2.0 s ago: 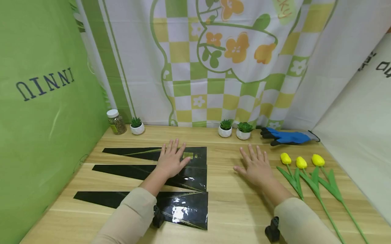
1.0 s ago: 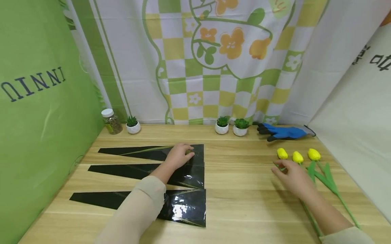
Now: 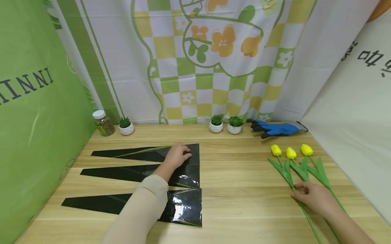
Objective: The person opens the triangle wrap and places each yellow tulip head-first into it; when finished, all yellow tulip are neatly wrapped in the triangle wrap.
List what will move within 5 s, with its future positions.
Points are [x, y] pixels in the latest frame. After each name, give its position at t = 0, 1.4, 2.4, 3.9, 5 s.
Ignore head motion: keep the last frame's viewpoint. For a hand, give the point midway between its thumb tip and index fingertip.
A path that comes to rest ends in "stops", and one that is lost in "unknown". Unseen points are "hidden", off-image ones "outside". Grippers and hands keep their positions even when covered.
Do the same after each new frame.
yellow tulip: [291, 183] [281, 160] [243, 147] [221, 151] [222, 152]
right hand: [292, 187] [280, 164] [238, 147] [218, 153] [234, 148]

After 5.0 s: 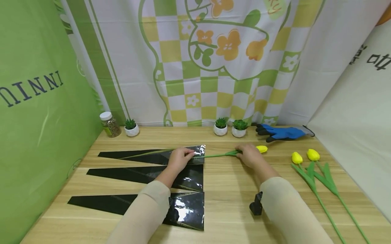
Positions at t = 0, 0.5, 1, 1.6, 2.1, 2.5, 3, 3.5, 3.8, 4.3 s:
yellow tulip: [226, 155] [226, 156] [214, 156] [201, 156] [200, 158] [201, 158] [197, 156] [180, 155] [175, 155] [167, 155]
right hand: [238, 151] [237, 154] [226, 154] [211, 156] [218, 152] [235, 152] [232, 154] [217, 152] [212, 151] [207, 152]

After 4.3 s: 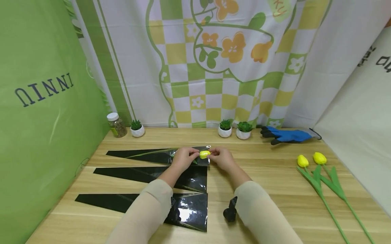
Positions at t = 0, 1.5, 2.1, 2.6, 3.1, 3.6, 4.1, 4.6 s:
yellow tulip: [320, 192] [320, 192] [320, 192] [322, 195] [321, 194] [296, 178] [274, 162] [263, 159]
left hand: [203, 152] [204, 152] [203, 150] [203, 149] [201, 149] [199, 157] [199, 162] [199, 171]
right hand: [211, 154] [262, 160] [317, 188] [324, 200] [324, 198] [296, 179] [270, 165] [262, 161]

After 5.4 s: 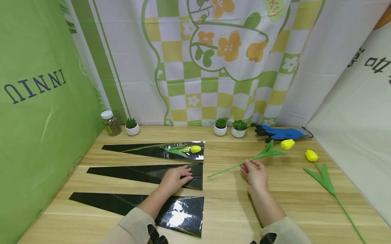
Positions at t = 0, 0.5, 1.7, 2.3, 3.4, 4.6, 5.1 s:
yellow tulip: [256, 157] [254, 156] [243, 162] [232, 165] [229, 171] [225, 173] [206, 174]
right hand: [250, 159] [248, 159] [232, 164] [222, 167] [231, 168] [238, 174] [222, 175]

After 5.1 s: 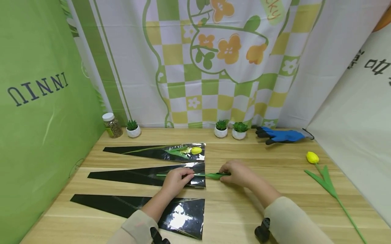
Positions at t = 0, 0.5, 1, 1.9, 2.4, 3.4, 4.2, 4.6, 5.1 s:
yellow tulip: [207, 176] [198, 176] [198, 176] [196, 177] [180, 176] [165, 176] [162, 174] [163, 169] [163, 167]
black triangular flower wrap: [156, 176] [156, 176] [156, 176] [156, 176] [157, 176] [158, 175] [156, 174] [158, 169] [158, 168]
right hand: [223, 176] [214, 177] [223, 171] [231, 176] [216, 175] [205, 175] [226, 172] [251, 171] [290, 172]

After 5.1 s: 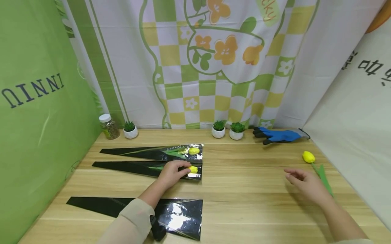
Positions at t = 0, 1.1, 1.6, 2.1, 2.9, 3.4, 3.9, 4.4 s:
yellow tulip: [331, 193] [332, 195] hidden hidden [283, 176] [254, 179] [234, 181] [229, 182]
black triangular flower wrap: [147, 211] [147, 211] [147, 211] [150, 203] [151, 199] stops
left hand: [194, 167] [195, 193] [199, 209] [200, 201] [201, 192] stops
right hand: [286, 171] [331, 195] unknown

